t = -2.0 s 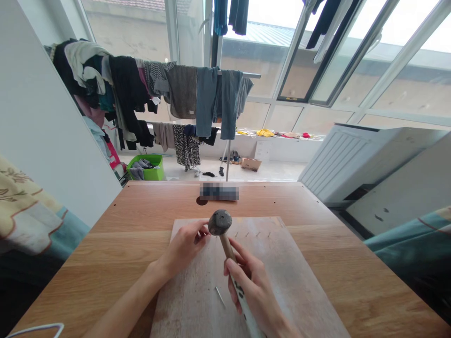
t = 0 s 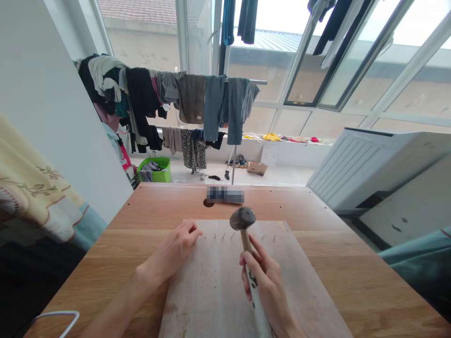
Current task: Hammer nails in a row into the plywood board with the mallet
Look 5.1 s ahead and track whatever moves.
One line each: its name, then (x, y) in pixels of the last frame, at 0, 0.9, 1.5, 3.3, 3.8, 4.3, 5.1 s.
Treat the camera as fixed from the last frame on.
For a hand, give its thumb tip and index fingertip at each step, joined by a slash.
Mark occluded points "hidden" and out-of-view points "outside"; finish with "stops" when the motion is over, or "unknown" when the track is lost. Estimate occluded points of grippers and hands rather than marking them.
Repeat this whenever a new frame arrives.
rubber mallet: (247, 244) (238, 247) (221, 253) (255, 280) stops
plywood board: (245, 276) (245, 276) (245, 276) (345, 273) (312, 273) (231, 269) (229, 269)
left hand: (193, 237)/(201, 241) (203, 237)/(210, 237) (202, 237)/(209, 231) (315, 329)/(312, 315) (268, 315)/(260, 301) (166, 285)/(170, 270) (203, 229)/(208, 222)
right hand: (245, 248)/(243, 232) (238, 253)/(234, 236) (222, 262)/(216, 243) unknown

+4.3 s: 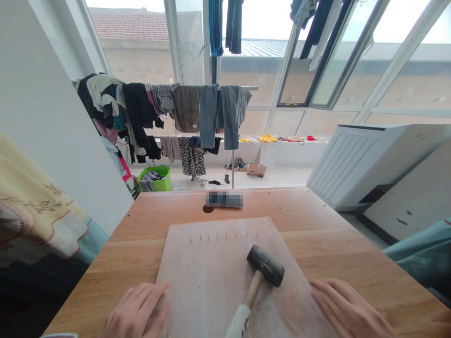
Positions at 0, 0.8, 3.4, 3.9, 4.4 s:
rubber mallet: (256, 284) (256, 284) (256, 284) (256, 284) (298, 268)
plywood board: (231, 274) (229, 274) (199, 275) (240, 264) (240, 264)
metal nail: hidden hidden (171, 238) (202, 235) (231, 232)
left hand: (167, 294)/(171, 279) (202, 235)/(206, 228) (134, 301)/(134, 281) (206, 238)/(207, 236) (225, 237)/(232, 237)
right hand: (308, 285)/(297, 278) (242, 228)/(238, 234) unknown

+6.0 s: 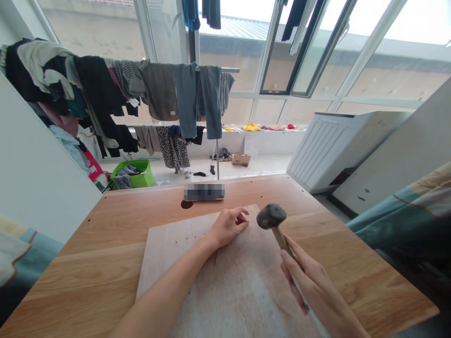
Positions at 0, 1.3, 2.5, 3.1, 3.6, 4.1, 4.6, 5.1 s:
rubber mallet: (280, 240) (276, 244) (258, 235) (264, 245) (268, 252) (259, 245) (249, 237) (246, 242)
metal nail: hidden (237, 237) (235, 221) (234, 225) stops
left hand: (245, 226)/(251, 217) (231, 245)/(239, 247) (235, 226)/(240, 220) (224, 241)/(230, 232) (224, 230)/(231, 230) (225, 228)/(228, 230) (226, 228)/(229, 225) (225, 229)/(230, 224)
right hand: (279, 250)/(273, 235) (272, 254)/(270, 238) (256, 249)/(253, 228) (264, 260)/(261, 240) (269, 269)/(265, 252) unknown

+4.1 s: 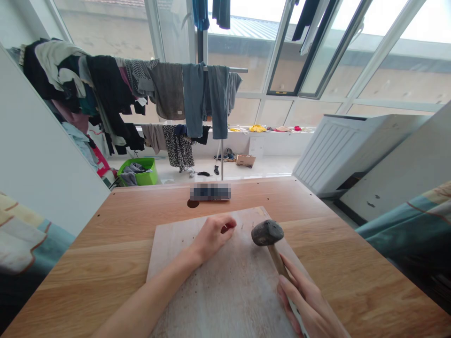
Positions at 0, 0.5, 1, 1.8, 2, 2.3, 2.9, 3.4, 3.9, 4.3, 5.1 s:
rubber mallet: (267, 248) (258, 239) (254, 244) (266, 259) (265, 260) (265, 260) (254, 249) (242, 244) stops
left hand: (233, 229)/(236, 231) (233, 229)/(237, 226) (233, 229)/(238, 224) (208, 262)/(221, 262) (216, 255)/(226, 257) (222, 227)/(223, 227) (221, 232)/(224, 229) (221, 232)/(225, 224) (201, 242)/(204, 238) (204, 238)/(215, 239) (209, 233)/(211, 233)

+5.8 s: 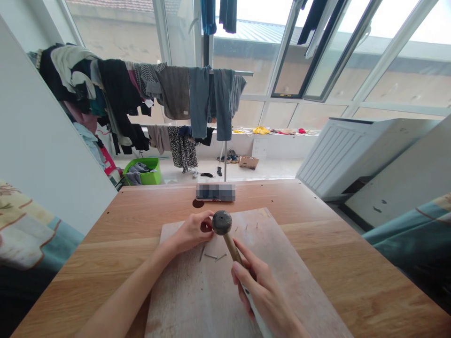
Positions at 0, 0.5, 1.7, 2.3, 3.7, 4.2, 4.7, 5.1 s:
rubber mallet: (231, 247) (254, 239) (243, 240) (223, 248) (237, 243) (215, 248) (226, 244) (230, 243)
metal nail: (221, 257) hidden (207, 234) (204, 233) (201, 237) stops
metal nail: (211, 256) (211, 256) (211, 256) (211, 256) (196, 235) (192, 236) stops
metal nail: (202, 253) (202, 253) (202, 253) (202, 253) (202, 253) (202, 253) (202, 253) (195, 246)
left hand: (214, 233)/(218, 224) (223, 267)/(231, 268) (207, 236)/(206, 236) (204, 237)/(206, 232) (196, 236)/(199, 236) (193, 240)/(197, 236) (199, 253)/(200, 252) (209, 262)/(216, 258)
right hand: (233, 260)/(228, 238) (253, 249)/(252, 230) (240, 252)/(238, 231) (222, 264)/(218, 240) (234, 256)/(232, 234) (209, 267)/(208, 242) (221, 258)/(220, 236) (225, 255)/(226, 234)

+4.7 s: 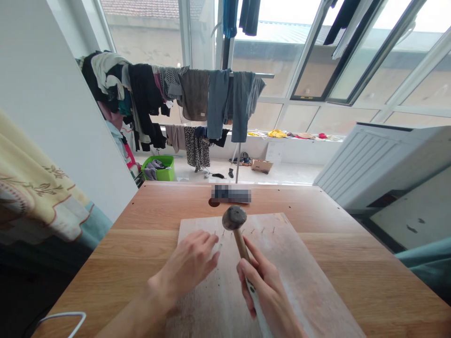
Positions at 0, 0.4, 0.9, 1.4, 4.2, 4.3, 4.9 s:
rubber mallet: (241, 244) (245, 244) (240, 246) (226, 250) (257, 275) stops
plywood board: (246, 270) (246, 270) (246, 270) (246, 270) (241, 270) (235, 267) (235, 267)
metal nail: (219, 249) (213, 242) (205, 232) (206, 232) (203, 231) (203, 231) hidden
left hand: (217, 249)/(217, 248) (225, 259)/(232, 256) (203, 232)/(206, 231) (203, 235)/(208, 232) (179, 301)/(186, 284) (177, 282)/(181, 266) (205, 229)/(205, 226)
right hand: (241, 256)/(238, 235) (245, 254)/(243, 234) (238, 257)/(237, 236) (224, 262)/(222, 239) (353, 326)/(330, 296) (331, 285)/(319, 275) (258, 223)/(253, 223)

